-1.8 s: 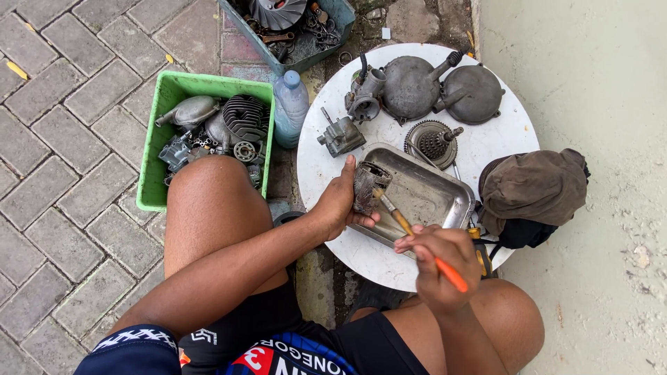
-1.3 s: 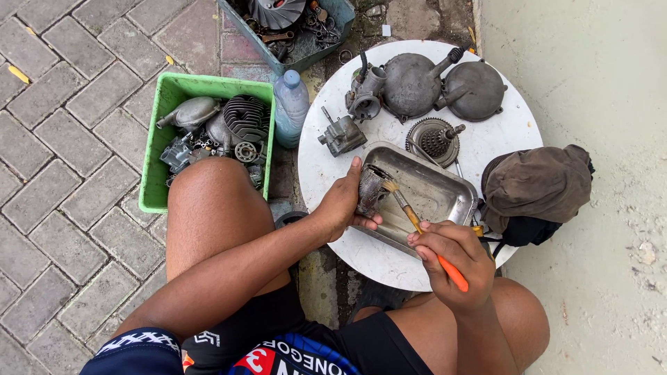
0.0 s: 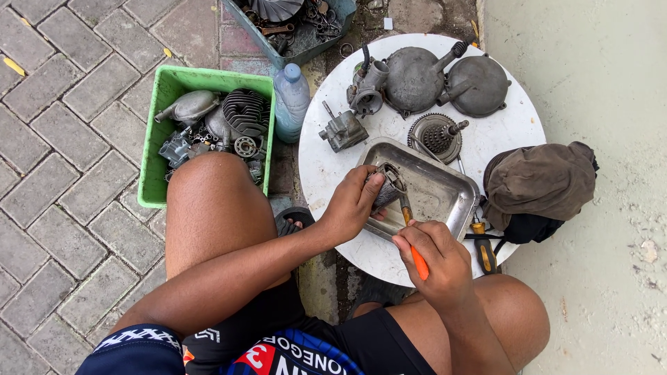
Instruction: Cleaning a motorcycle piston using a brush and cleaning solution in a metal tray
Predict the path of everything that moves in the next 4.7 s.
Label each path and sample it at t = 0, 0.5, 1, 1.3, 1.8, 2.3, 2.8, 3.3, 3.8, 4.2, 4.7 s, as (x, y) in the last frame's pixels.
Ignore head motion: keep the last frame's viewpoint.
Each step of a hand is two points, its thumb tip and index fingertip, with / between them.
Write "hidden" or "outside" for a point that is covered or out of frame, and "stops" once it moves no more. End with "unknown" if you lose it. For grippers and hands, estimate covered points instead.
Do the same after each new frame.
orange-handled paintbrush: (411, 228) (405, 229) (407, 235) (407, 238) (410, 245) (417, 247) (444, 234) (436, 225) (429, 228) (430, 238) (434, 248)
left hand: (378, 175)/(381, 177) (380, 178)/(379, 167) (379, 175)/(379, 166) (378, 170)/(382, 171) (384, 167)/(383, 189) (378, 161)/(394, 193) (369, 158)/(396, 194) (370, 161)/(398, 196) (368, 157)/(393, 192) (378, 164)/(394, 190) (389, 198)/(394, 202)
right hand: (397, 237)/(402, 232) (387, 243)/(395, 237) (391, 249)/(395, 241) (391, 254)/(395, 244) (393, 270)/(397, 255) (412, 274)/(410, 260) (467, 258)/(453, 244) (456, 245)/(442, 232) (446, 252)/(434, 239) (446, 266)/(434, 250) (445, 277)/(436, 260)

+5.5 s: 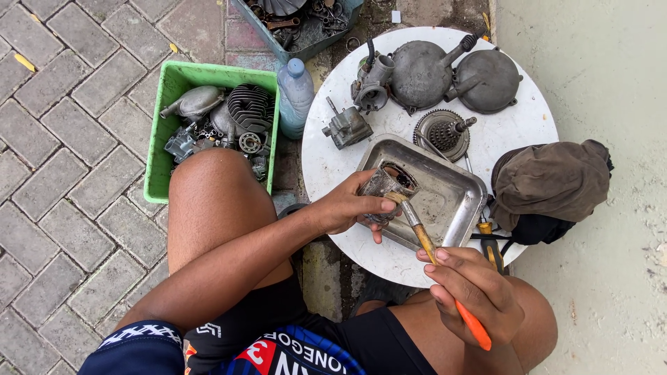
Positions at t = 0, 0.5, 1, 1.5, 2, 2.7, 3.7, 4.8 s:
metal motorcycle piston: (387, 192) (388, 193) (390, 196) (390, 198) (391, 200) (392, 196) (388, 184) (375, 180)
orange-handled paintbrush: (435, 260) (433, 267) (424, 276) (423, 277) (422, 279) (427, 266) (422, 252) (406, 266)
left hand: (394, 206)/(404, 191) (391, 203)/(399, 195) (396, 205)/(401, 198) (389, 204)/(404, 201) (386, 189)/(403, 195) (394, 182)/(398, 197) (371, 153)/(403, 163) (363, 149)/(393, 172)
right hand: (439, 287)/(434, 268) (435, 295)/(430, 276) (417, 304)/(418, 286) (416, 308)/(417, 290) (411, 309)/(412, 290) (420, 290)/(421, 278) (431, 259)/(412, 251) (414, 282)/(395, 266)

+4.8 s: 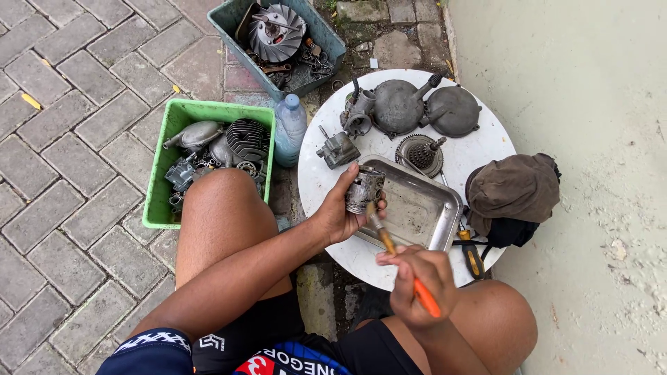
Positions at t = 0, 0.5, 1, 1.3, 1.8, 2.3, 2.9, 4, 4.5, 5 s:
metal motorcycle piston: (365, 192) (370, 189) (375, 189) (369, 189) (371, 193) (370, 201) (379, 217) (375, 214) (372, 208) (365, 206)
orange-handled paintbrush: (397, 254) (404, 245) (427, 239) (431, 237) (416, 245) (441, 244) (409, 252) (395, 239) (393, 245) (390, 248)
left hand: (354, 164)/(380, 184) (349, 163)/(384, 177) (365, 167)/(384, 179) (351, 161)/(383, 173) (353, 164)/(383, 177) (366, 172)/(384, 189) (376, 183)/(387, 194) (377, 190)/(390, 197) (371, 181)/(375, 184) (362, 173)/(368, 186)
right hand: (404, 265)/(387, 256) (423, 249)/(399, 247) (449, 243)/(425, 241) (444, 241)/(424, 242) (429, 250)/(407, 249) (460, 256)/(439, 252) (418, 243)/(404, 250) (388, 232)/(384, 233) (384, 243)/(381, 241) (391, 250)/(386, 247)

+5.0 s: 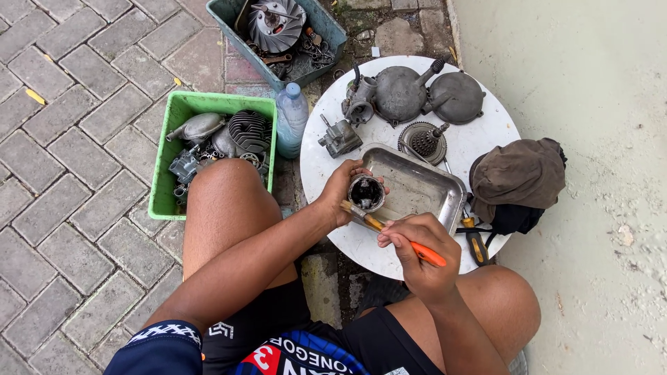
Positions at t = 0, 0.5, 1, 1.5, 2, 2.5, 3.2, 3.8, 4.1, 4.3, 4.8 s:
metal motorcycle piston: (366, 194) (372, 194) (377, 190) (384, 183) (378, 179) (381, 188) (382, 187) (379, 189) (377, 188) (372, 181) (370, 187)
orange-handled paintbrush: (390, 232) (400, 232) (394, 232) (397, 224) (420, 223) (398, 235) (414, 238) (431, 224) (436, 219) (439, 214) (436, 208)
left hand: (362, 161)/(369, 174) (367, 167)/(366, 176) (373, 164)/(377, 170) (374, 160)/(386, 171) (369, 154)/(385, 179) (369, 158)/(394, 185) (381, 161)/(392, 177) (379, 163)/(384, 178) (363, 155)/(384, 177) (360, 154)/(383, 177) (377, 164)/(380, 175)
right hand: (390, 234)/(385, 231) (403, 237)/(398, 230) (395, 235)/(393, 233) (396, 229)/(395, 226) (417, 236)/(413, 227) (405, 246)/(398, 237) (428, 243)/(417, 237) (447, 220)/(428, 224) (451, 212)/(433, 217) (455, 211)/(436, 216) (461, 194)/(441, 204)

